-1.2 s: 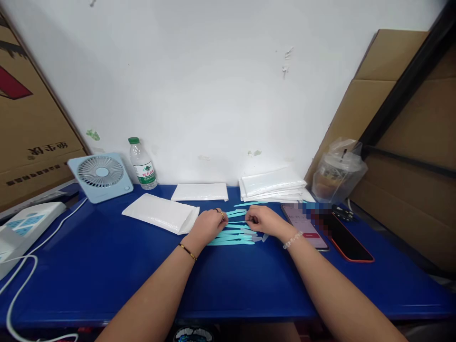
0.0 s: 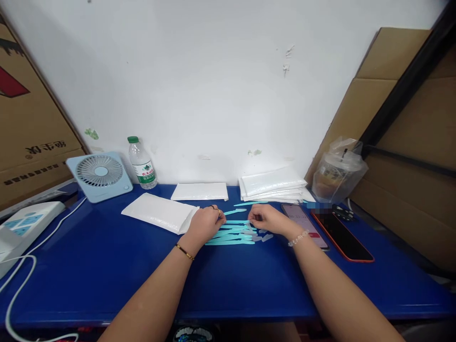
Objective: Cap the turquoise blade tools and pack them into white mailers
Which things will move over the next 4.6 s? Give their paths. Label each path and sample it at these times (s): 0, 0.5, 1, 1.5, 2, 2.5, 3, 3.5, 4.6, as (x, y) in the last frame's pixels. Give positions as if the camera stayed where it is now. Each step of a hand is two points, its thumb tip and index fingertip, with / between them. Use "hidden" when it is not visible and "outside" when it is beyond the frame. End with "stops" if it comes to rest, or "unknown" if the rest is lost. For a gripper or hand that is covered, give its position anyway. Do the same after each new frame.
turquoise blade tool: (249, 203) (249, 203) (249, 203) (250, 210) (238, 211) (232, 215) (230, 204) (228, 204) (231, 207)
left hand: (221, 218)/(221, 222) (222, 217)/(222, 213) (222, 217)/(222, 220) (227, 226)/(234, 224) (228, 219)/(231, 209) (218, 213)/(218, 216) (219, 206)/(218, 211) (224, 210)/(220, 215) (225, 211)/(222, 217)
right hand: (254, 221)/(253, 224) (244, 215)/(242, 213) (249, 214)/(246, 218) (262, 209)/(256, 205) (252, 211)/(248, 214) (250, 219)/(246, 219) (253, 219)/(249, 218) (254, 214)/(250, 215) (259, 197)/(257, 202)

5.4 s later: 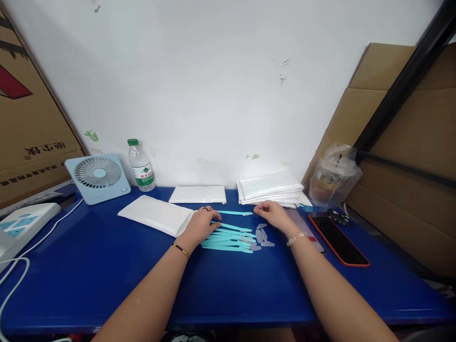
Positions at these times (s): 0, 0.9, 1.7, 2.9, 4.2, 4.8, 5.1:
turquoise blade tool: hidden hidden (237, 228) (236, 218) (238, 216) hidden hidden
turquoise blade tool: hidden hidden hidden (236, 232) (240, 223) (236, 226) (231, 218)
left hand: (219, 223)/(220, 222) (219, 223)/(219, 224) (228, 228)/(223, 232) (226, 219)/(222, 224) (230, 225)/(225, 227) (232, 227)/(228, 229) (227, 220)/(226, 211)
right hand: (255, 212)/(255, 214) (246, 223)/(245, 224) (259, 233)/(260, 231) (250, 219)/(252, 219) (256, 226)/(257, 226) (243, 227)/(244, 228) (247, 217)/(246, 219)

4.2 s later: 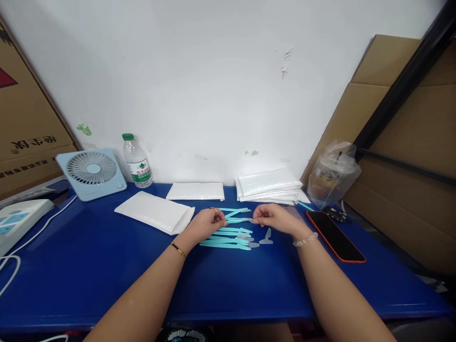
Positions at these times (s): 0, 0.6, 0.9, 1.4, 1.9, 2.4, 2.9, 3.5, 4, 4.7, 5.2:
turquoise blade tool: (238, 220) (234, 223) (229, 215) hidden hidden hidden hidden hidden hidden hidden hidden
turquoise blade tool: hidden hidden (234, 229) (236, 229) (237, 221) (231, 217) hidden hidden hidden hidden hidden
turquoise blade tool: hidden hidden hidden hidden (230, 232) (230, 232) (234, 229) (234, 225) (229, 218) hidden hidden
turquoise blade tool: hidden hidden hidden hidden hidden hidden (229, 240) (229, 240) (229, 240) (236, 234) (236, 224)
clear blade cap: (268, 234) (268, 234) (268, 234) (266, 232) (255, 222) hidden hidden hidden hidden hidden hidden
left hand: (228, 222)/(224, 224) (230, 225)/(226, 226) (225, 217)/(224, 208) (224, 227)/(223, 229) (224, 221)/(221, 223) (224, 219)/(223, 215) (223, 229)/(220, 230) (226, 226)/(223, 224) (224, 221)/(225, 211) (228, 236)/(222, 237) (225, 226)/(219, 230)
right hand: (254, 223)/(256, 223) (241, 225)/(242, 225) (245, 214)/(245, 216) (270, 236)/(266, 230) (256, 224)/(258, 223) (248, 218)/(248, 217) (251, 228)/(252, 228) (244, 227)/(244, 226) (240, 223)/(236, 214) (254, 236)/(253, 236) (254, 226)/(253, 228)

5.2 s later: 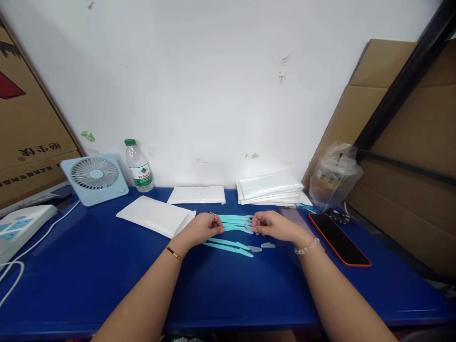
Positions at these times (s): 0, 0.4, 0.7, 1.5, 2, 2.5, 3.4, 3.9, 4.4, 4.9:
white bubble mailer: (156, 217) (156, 217) (156, 217) (156, 217) (156, 217) (156, 217) (156, 217) (156, 217) (158, 218) (177, 224)
turquoise blade tool: (229, 243) (229, 243) (236, 243) (236, 228) hidden hidden hidden hidden hidden hidden
turquoise blade tool: (229, 248) (229, 248) (229, 248) (229, 248) (234, 249) (232, 215) hidden hidden hidden hidden
clear blade cap: (268, 245) (268, 245) (268, 245) (268, 245) (257, 238) (250, 207) hidden hidden hidden hidden
clear blade cap: (255, 249) (255, 249) (255, 249) (247, 229) hidden hidden hidden hidden hidden hidden
left hand: (226, 230)/(221, 234) (226, 224)/(227, 220) (227, 241)/(224, 238) (227, 227)/(224, 227) (226, 247)/(223, 247) (226, 223)/(222, 224) (227, 231)/(226, 226) (226, 237)/(229, 232) (148, 237)/(177, 205) (192, 236)/(203, 218)
right hand: (256, 230)/(255, 232) (247, 223)/(246, 225) (255, 238)/(254, 236) (248, 228)/(249, 230) (258, 238)/(257, 237) (256, 204)/(256, 204) (242, 234)/(236, 222) (244, 236)/(238, 229) (245, 228)/(245, 227) (250, 225)/(245, 219)

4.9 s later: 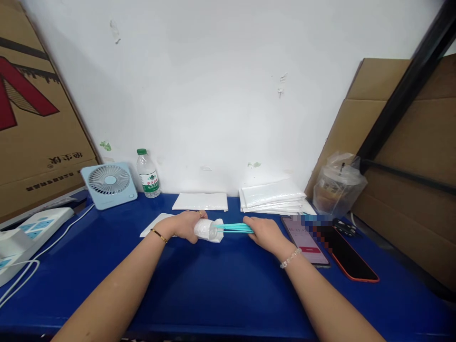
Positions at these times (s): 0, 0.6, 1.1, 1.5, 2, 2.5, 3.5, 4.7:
white bubble mailer: (182, 229) (187, 234) (202, 222) (183, 233) (190, 282) (175, 211) (204, 199) (206, 198)
white bubble mailers: (271, 194) (271, 194) (271, 194) (271, 194) (271, 194) (271, 194) (271, 194) (201, 221)
left hand: (195, 241)/(206, 224) (209, 244)/(223, 220) (219, 225)/(221, 187) (187, 235)/(196, 193) (188, 281)/(191, 269) (167, 206)/(136, 180) (186, 208)/(176, 194) (183, 201)/(191, 195)
right hand: (252, 233)/(247, 226) (244, 224)/(240, 223) (230, 184)/(219, 188) (212, 215)/(211, 212) (215, 287)/(216, 274) (205, 182)/(213, 190) (239, 202)/(234, 187) (229, 204)/(223, 206)

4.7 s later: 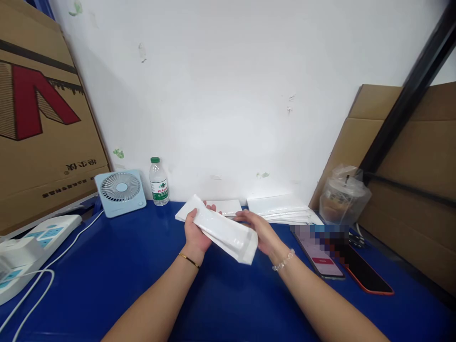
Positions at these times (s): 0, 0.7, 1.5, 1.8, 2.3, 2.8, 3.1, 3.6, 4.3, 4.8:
white bubble mailers: (217, 230) (205, 217) (219, 197) (172, 206) (191, 223) (199, 223) (199, 223) (181, 220) (180, 225) (180, 225)
bunch of turquoise blade tools: hidden hidden (257, 230) (251, 230) (247, 247) (265, 252) stops
turquoise blade tool: hidden hidden hidden hidden hidden hidden hidden (238, 231) (246, 242) (240, 227)
left hand: (199, 209)/(207, 204) (184, 205)/(194, 200) (215, 191)/(214, 184) (159, 198)/(163, 190) (164, 212)/(175, 205) (176, 211)/(187, 206) (178, 213)/(189, 207) (163, 211)/(170, 207) (239, 230)/(239, 229) (233, 226)/(231, 231)
right hand: (245, 213)/(238, 215) (248, 218)/(243, 221) (248, 216)/(246, 228) (260, 214)/(260, 229) (249, 223)/(249, 227) (227, 243)/(227, 240) (228, 243)/(228, 240) (258, 233)/(257, 234) (264, 242)/(261, 242) (262, 231)/(261, 231)

